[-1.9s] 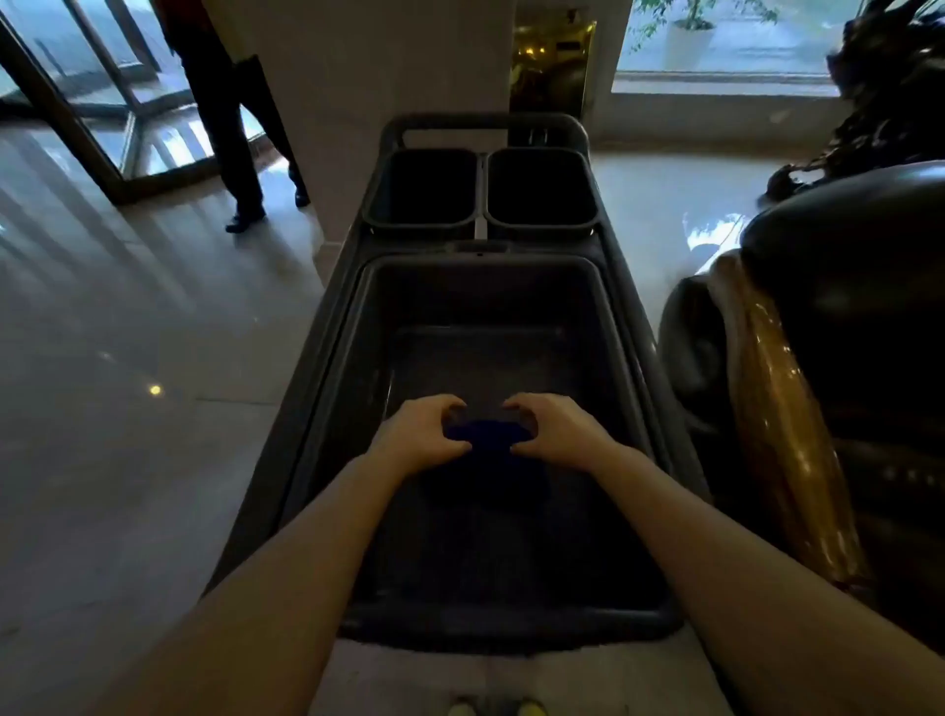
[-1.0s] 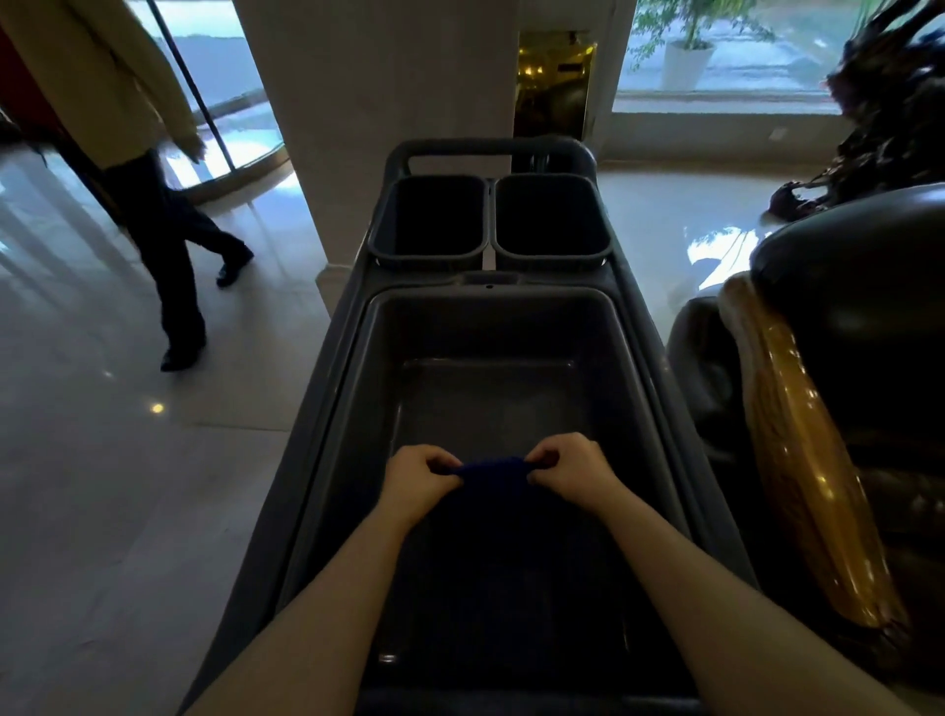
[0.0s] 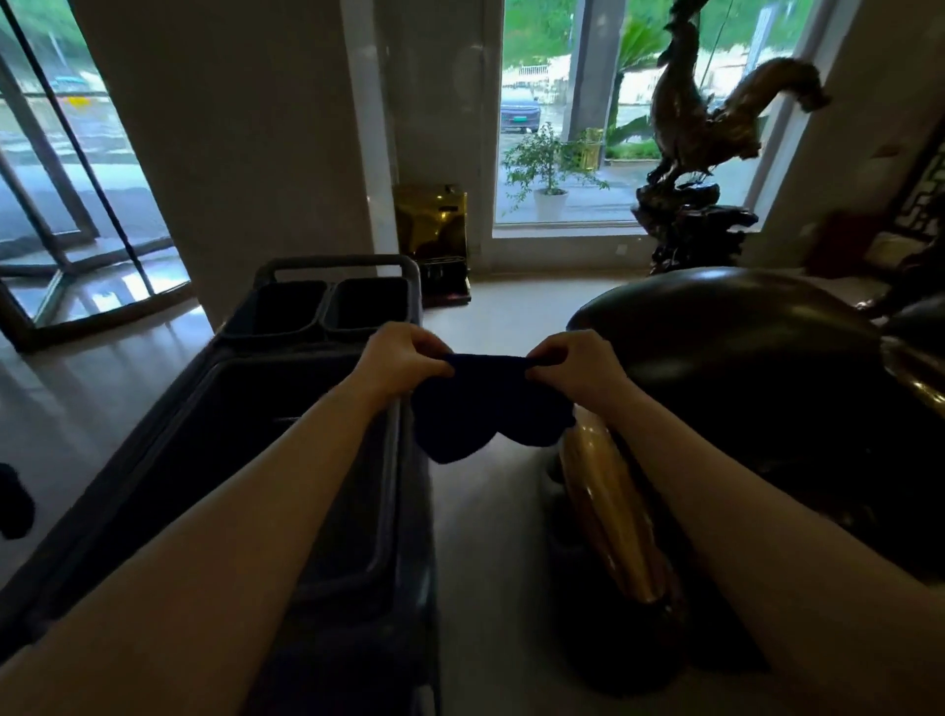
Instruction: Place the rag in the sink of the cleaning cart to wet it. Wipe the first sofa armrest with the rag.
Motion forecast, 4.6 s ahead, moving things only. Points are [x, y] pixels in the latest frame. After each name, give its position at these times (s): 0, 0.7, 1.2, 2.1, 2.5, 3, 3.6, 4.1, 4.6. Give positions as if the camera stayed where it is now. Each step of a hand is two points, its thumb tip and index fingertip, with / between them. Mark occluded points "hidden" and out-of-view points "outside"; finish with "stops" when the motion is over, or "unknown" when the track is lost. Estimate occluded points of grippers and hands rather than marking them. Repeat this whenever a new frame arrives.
dark blue rag: [492, 402] [687, 446] [670, 497] [624, 518] [618, 502] [609, 475] [584, 412] [576, 389] [592, 436]
left hand: [449, 372]/[452, 358] [649, 423]/[656, 415] [639, 487]/[648, 481] [622, 532]/[600, 505] [614, 506]/[597, 483] [604, 478]/[587, 457] [580, 410]/[569, 396] [572, 386]/[566, 372] [590, 439]/[582, 418]
right hand: [528, 375]/[521, 365] [702, 427]/[702, 419] [680, 482]/[679, 474] [629, 529]/[630, 501] [623, 504]/[625, 481] [611, 476]/[613, 454] [586, 410]/[587, 397] [574, 386]/[575, 372] [594, 435]/[590, 420]

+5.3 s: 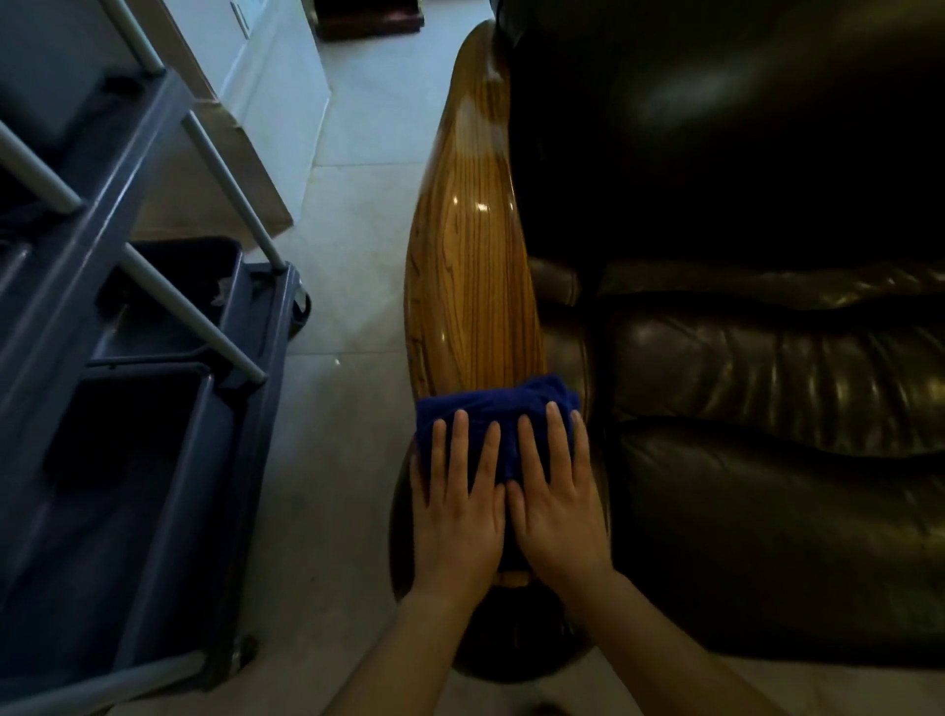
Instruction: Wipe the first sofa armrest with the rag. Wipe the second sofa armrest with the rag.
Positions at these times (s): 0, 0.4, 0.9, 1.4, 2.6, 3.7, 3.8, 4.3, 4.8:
dark blue rag: [503, 455] [512, 507] [530, 532] outside hidden outside outside outside outside
left hand: [502, 487]/[480, 425] [501, 551]/[495, 479] [508, 508]/[509, 490] outside unknown
right hand: [508, 478]/[523, 422] [531, 537]/[535, 472] [553, 513]/[545, 496] outside unknown

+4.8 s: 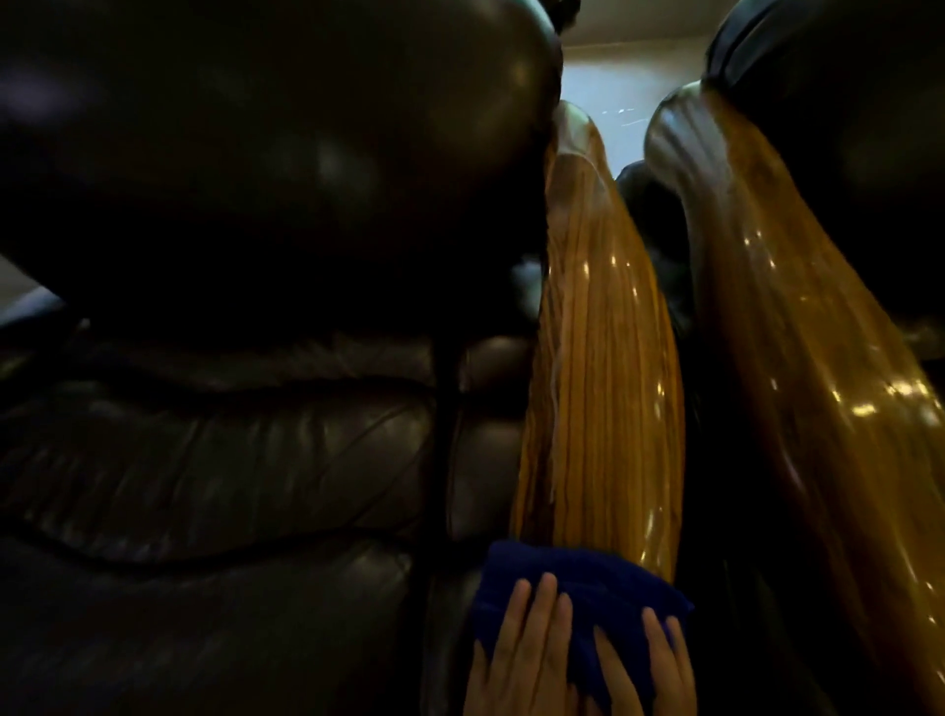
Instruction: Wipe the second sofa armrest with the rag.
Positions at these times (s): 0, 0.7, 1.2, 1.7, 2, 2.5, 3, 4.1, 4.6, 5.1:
dark blue rag: [582, 627] [601, 443] [597, 434] [596, 331] [590, 238] [580, 174] [592, 324] outside [570, 623] [565, 709]
left hand: [578, 628]/[554, 545] [599, 465]/[577, 397] [595, 445]/[570, 381] [601, 335]/[575, 285] [592, 232]/[573, 194] [581, 177]/[572, 131] [593, 347]/[578, 281] outside/[531, 691] [559, 635]/[551, 575] outside/[539, 674]
right hand: [560, 663]/[528, 605] [620, 433]/[622, 395] [619, 430]/[624, 384] [617, 320]/[616, 290] [606, 216]/[605, 195] [590, 160]/[592, 135] [603, 322]/[605, 281] outside/[568, 683] [580, 635]/[587, 565] outside/[604, 684]

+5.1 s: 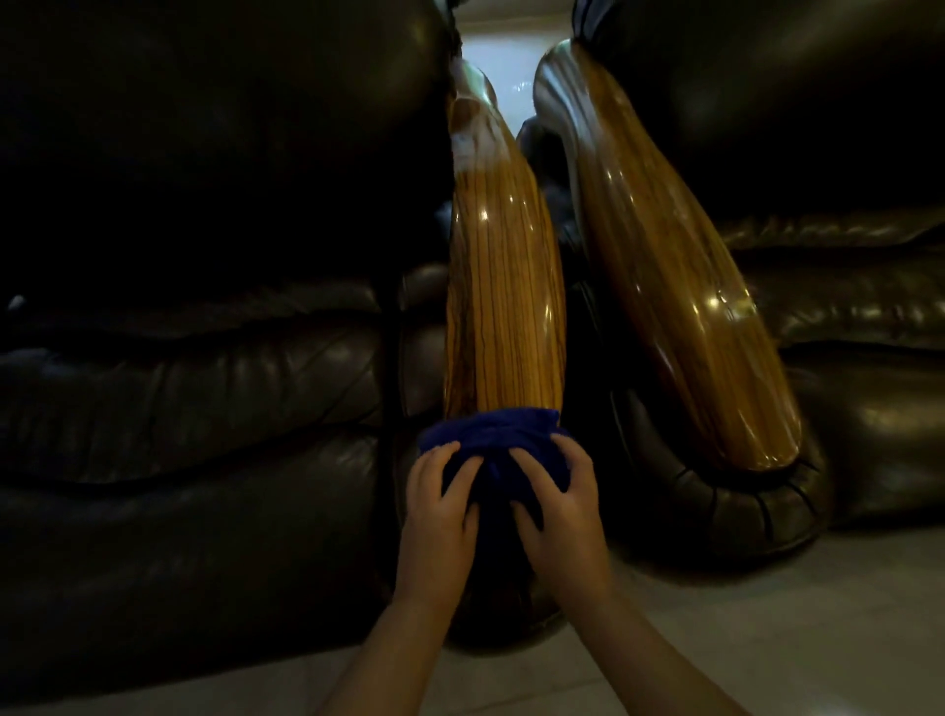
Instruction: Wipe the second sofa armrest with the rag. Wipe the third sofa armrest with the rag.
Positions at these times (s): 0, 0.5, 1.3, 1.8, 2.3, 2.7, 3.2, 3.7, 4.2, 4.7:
dark blue rag: [496, 472] [607, 450] [857, 345] [745, 362] [730, 326] [698, 271] [655, 191] [622, 136] [599, 119] [677, 238]
left hand: [470, 504]/[475, 452] [568, 445]/[579, 412] [823, 341]/[820, 308] [725, 372]/[708, 322] [720, 325]/[695, 277] [690, 262]/[661, 223] [650, 174]/[623, 142] [614, 113]/[592, 84] [591, 98]/[575, 76] [674, 246]/[649, 211]
right hand: [519, 506]/[519, 448] [635, 461]/[626, 406] [885, 350]/[860, 305] [756, 369]/[747, 325] [738, 321]/[726, 283] [709, 260]/[700, 229] [668, 174]/[657, 154] [624, 125]/[622, 99] [607, 94]/[605, 74] [693, 238]/[689, 204]

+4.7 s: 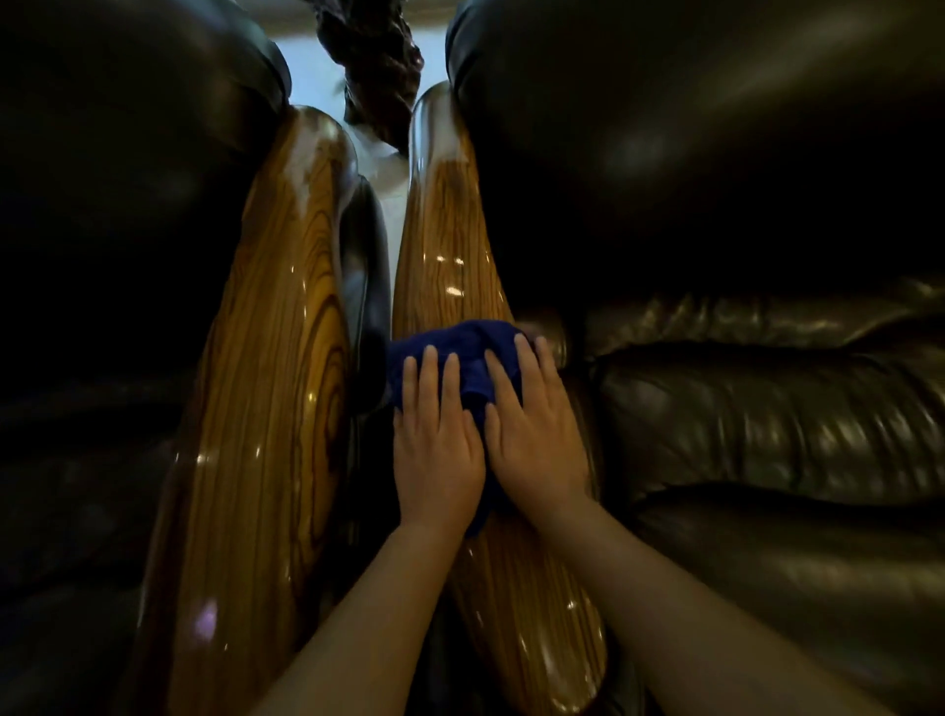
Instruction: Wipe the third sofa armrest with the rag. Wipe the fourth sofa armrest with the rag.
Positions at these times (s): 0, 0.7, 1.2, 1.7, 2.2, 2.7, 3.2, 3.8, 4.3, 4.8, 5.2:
dark blue rag: [472, 399] [522, 593] [535, 625] outside hidden hidden hidden outside outside outside outside
left hand: [464, 411]/[443, 359] [507, 643]/[499, 576] [493, 623]/[500, 588] [602, 692]/[619, 603] unknown
right hand: [489, 401]/[496, 350] [542, 624]/[547, 553] [578, 597]/[559, 568] [808, 623]/[767, 551] unknown

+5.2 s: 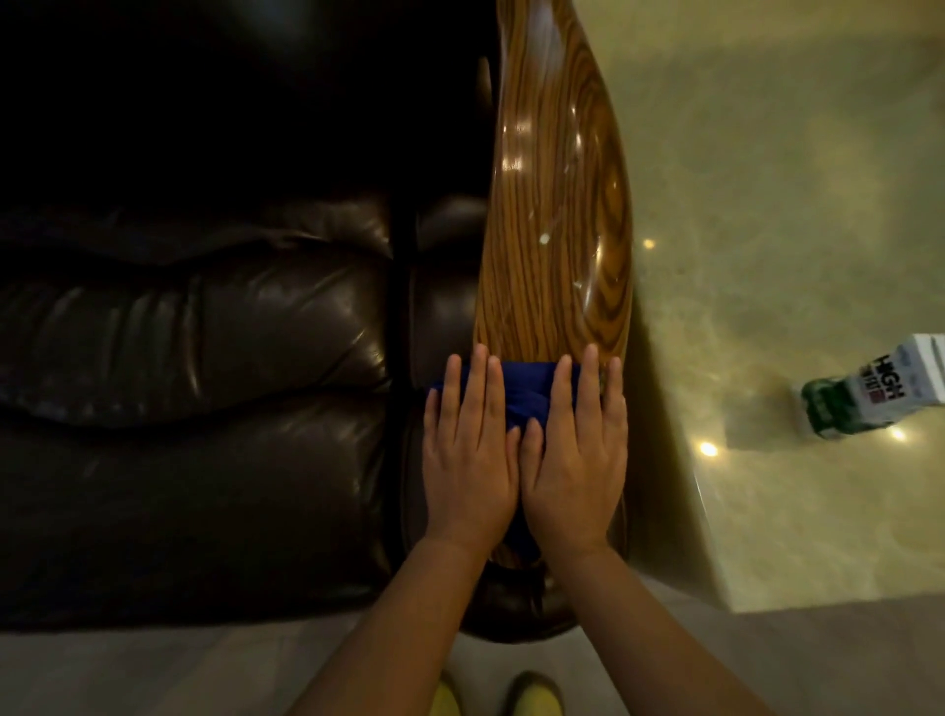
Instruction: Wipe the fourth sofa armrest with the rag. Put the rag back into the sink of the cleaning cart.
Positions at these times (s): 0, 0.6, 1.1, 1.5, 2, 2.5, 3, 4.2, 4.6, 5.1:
dark blue rag: [521, 428] [541, 253] [544, 63] outside [540, 76] [531, 322] [530, 368] hidden hidden hidden
left hand: [510, 420]/[483, 355] [528, 229]/[503, 164] [538, 21]/outside outside [534, 38]/outside [520, 350]/[504, 265] [501, 388]/[510, 335] unknown
right hand: [540, 409]/[572, 360] [560, 209]/[591, 170] [557, 5]/outside outside [550, 17]/outside [545, 341]/[554, 279] [563, 408]/[563, 350] unknown

